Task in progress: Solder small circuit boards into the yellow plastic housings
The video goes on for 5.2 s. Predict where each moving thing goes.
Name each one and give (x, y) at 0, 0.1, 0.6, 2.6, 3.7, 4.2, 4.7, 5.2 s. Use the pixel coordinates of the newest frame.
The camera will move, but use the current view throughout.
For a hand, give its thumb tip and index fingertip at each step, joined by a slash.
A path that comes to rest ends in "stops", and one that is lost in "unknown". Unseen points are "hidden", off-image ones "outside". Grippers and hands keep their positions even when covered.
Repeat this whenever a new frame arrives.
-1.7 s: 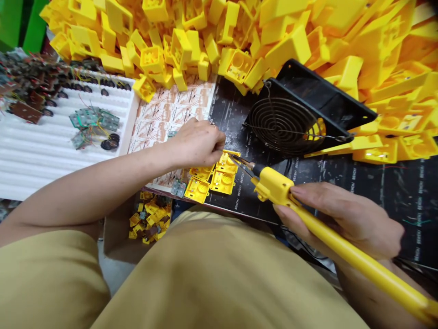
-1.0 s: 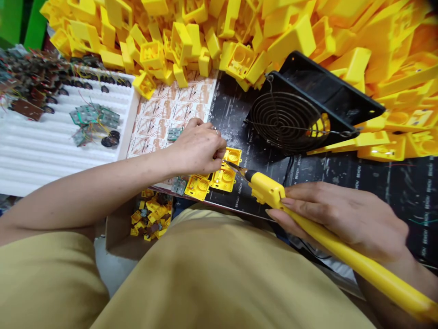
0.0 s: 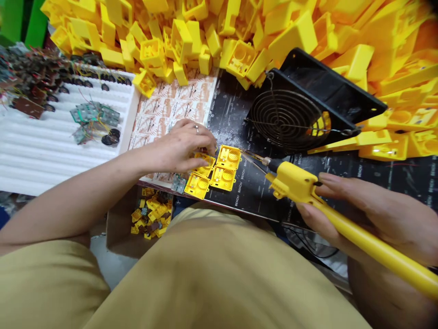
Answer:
yellow soldering gun: (305, 192) (298, 188) (294, 191) (281, 197) (277, 178) (257, 169) (271, 193) (290, 223)
left hand: (211, 162)/(213, 158) (215, 156)/(214, 159) (218, 150)/(217, 153) (218, 154)/(214, 158) (189, 127)/(189, 125) (208, 161)/(211, 160) (211, 162)/(208, 167) (212, 169)/(207, 174)
right hand: (302, 200)/(310, 174) (298, 199)/(301, 172) (290, 199)/(303, 192) (279, 212)/(289, 213) (257, 199)/(248, 186) (231, 191)/(232, 179) unknown

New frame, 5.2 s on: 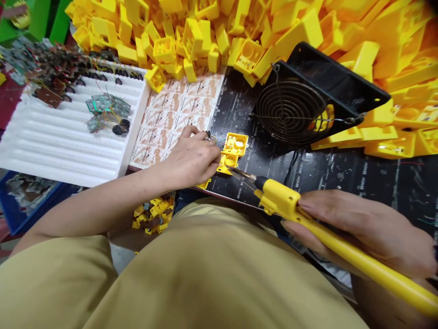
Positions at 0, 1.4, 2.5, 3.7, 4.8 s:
yellow soldering gun: (290, 207) hidden (253, 152) (247, 155) (250, 152)
green circuit board with wires: (182, 173) (182, 173) (182, 173) hidden (201, 148)
left hand: (216, 160)/(210, 166) (187, 142)/(187, 145) (200, 129)/(202, 118) (195, 160)/(204, 152) (192, 157)/(195, 162)

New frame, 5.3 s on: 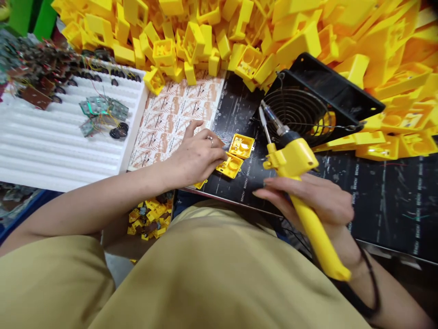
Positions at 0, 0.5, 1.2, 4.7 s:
yellow soldering gun: (293, 170) (290, 183) (287, 201) (248, 137)
left hand: (220, 157)/(222, 161) (223, 154)/(215, 159) (223, 154)/(217, 157) (207, 175)/(212, 151)

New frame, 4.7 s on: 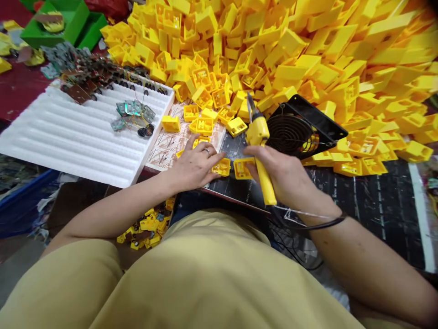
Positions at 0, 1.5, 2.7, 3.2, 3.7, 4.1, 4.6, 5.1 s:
yellow soldering gun: (259, 144) (251, 160) (218, 145) (297, 170) (286, 181) (277, 190) (286, 186) (294, 183)
yellow plastic housing: (220, 167) (252, 180) stops
yellow plastic housing: (244, 168) (244, 176) (275, 176) stops
yellow plastic housing: hidden (203, 165) (205, 165) (233, 174) stops
left hand: (219, 175)/(225, 155) (148, 104)/(149, 107) (197, 154)/(198, 154) (223, 168)/(223, 171) (224, 165)/(223, 167) stops
right hand: (249, 160)/(240, 152) (236, 180)/(235, 165) (206, 171)/(205, 154) (269, 191)/(271, 179) unknown

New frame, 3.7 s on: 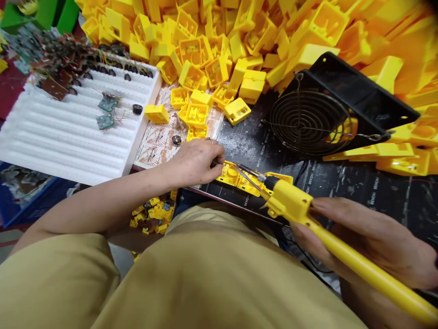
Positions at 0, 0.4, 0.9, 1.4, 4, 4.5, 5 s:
yellow soldering gun: (290, 194) (277, 204) (290, 200) (303, 195) (253, 157) (264, 185) (279, 219)
yellow plastic housing: (250, 183) (250, 183) (250, 183) (250, 183) (225, 172) stops
left hand: (217, 163)/(217, 164) (218, 163)/(218, 165) (218, 163)/(217, 164) (218, 162)/(218, 164) (185, 144)/(192, 139) (211, 163)/(211, 167) (214, 169)/(211, 172)

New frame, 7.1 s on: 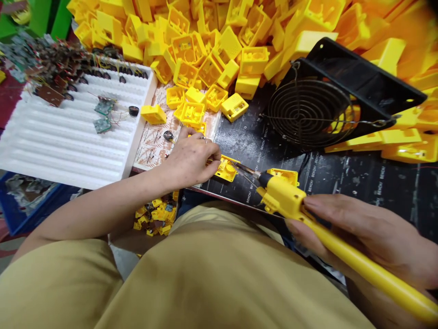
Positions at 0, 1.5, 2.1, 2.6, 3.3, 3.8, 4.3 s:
yellow soldering gun: (292, 204) (306, 145) (250, 132) (256, 139) (256, 136) (319, 168) (305, 194)
yellow plastic housing: (284, 176) (268, 164) (230, 151) (235, 156) stops
small wired circuit board: hidden hidden (163, 135) (186, 148) hidden hidden hidden
left hand: (217, 158)/(213, 162) (198, 160)/(202, 150) (159, 117)/(158, 120) (175, 147)/(183, 147) (209, 131)/(213, 136) (219, 148)/(218, 149) (220, 153)/(218, 157)
right hand: (293, 215)/(299, 205) (266, 177)/(268, 158) (232, 163)/(229, 147) (235, 169)/(233, 153) (236, 168)/(233, 150) (291, 204)/(293, 176) (293, 204)/(303, 196)

